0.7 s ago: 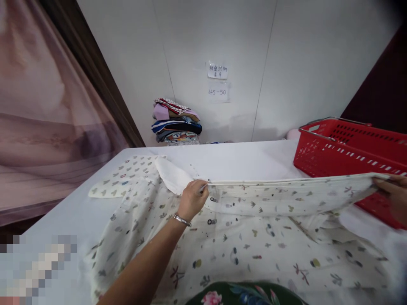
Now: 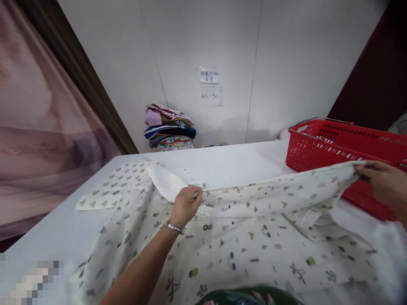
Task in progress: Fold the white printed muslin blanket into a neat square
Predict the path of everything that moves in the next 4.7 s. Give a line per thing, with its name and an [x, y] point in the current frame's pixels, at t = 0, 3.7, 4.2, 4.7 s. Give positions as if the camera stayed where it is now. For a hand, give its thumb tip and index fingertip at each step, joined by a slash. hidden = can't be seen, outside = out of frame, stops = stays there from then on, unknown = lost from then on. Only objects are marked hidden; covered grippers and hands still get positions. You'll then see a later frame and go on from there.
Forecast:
white printed muslin blanket: [235, 236] [227, 204] [223, 96] [226, 186]
right hand: [353, 170]/[358, 166] [311, 142]/[312, 144] unknown

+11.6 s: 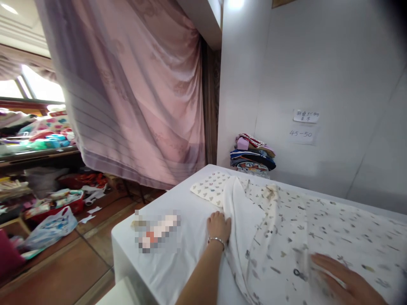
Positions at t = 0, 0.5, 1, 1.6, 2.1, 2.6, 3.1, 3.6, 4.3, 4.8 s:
white printed muslin blanket: [315, 241] [285, 232] [288, 230] [290, 227] [291, 228] [291, 227] [290, 227] [291, 228] [291, 229] [268, 219]
left hand: [227, 219]/[225, 219] [220, 210]/[218, 214] [218, 206]/[217, 204] [249, 228]/[251, 229] [252, 231]/[254, 233] [249, 228]/[251, 230] [249, 227]/[251, 229] [237, 214]/[237, 222] [217, 196]/[217, 199] [202, 202]/[205, 205]
right hand: [321, 274]/[314, 260] [257, 216]/[257, 212] [261, 214]/[263, 217] [246, 210]/[248, 203] [242, 216]/[240, 210] [242, 216]/[239, 211] [243, 218]/[241, 214] [244, 217]/[242, 214] [243, 200]/[242, 200] [207, 202]/[206, 194]

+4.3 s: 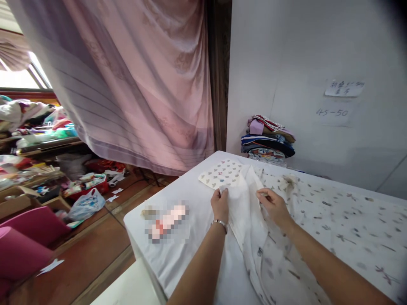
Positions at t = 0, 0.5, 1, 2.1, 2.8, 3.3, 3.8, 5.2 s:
white printed muslin blanket: [321, 236] [289, 219] [271, 212] [271, 211] [284, 236] [287, 226] [296, 226] [292, 224]
left hand: [227, 189]/[227, 191] [211, 194]/[214, 197] [207, 192]/[208, 197] [206, 190]/[209, 196] [222, 195]/[221, 203] [247, 219]/[239, 227] [251, 225]/[240, 231] [178, 186]/[183, 185]
right hand: [258, 195]/[257, 194] [216, 194]/[215, 185] [209, 195]/[208, 186] [207, 193]/[207, 190] [257, 173]/[253, 172] [253, 169]/[256, 170] unknown

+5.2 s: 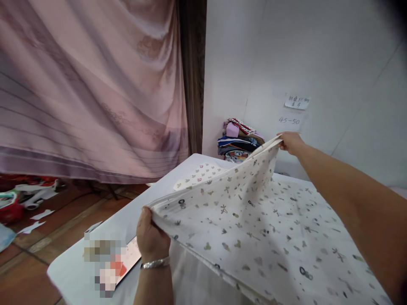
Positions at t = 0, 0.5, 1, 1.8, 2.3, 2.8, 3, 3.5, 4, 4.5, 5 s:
white printed muslin blanket: [280, 233] [260, 224] [259, 222] [232, 220] stops
left hand: [146, 208]/[154, 205] [140, 216]/[147, 225] [135, 221]/[144, 229] [135, 240]/[141, 239] [138, 238]/[127, 235] [137, 238]/[129, 234] [135, 239]/[126, 236] [136, 238]/[130, 235] [133, 240]/[126, 237] [134, 239]/[128, 236] [134, 238]/[129, 235]

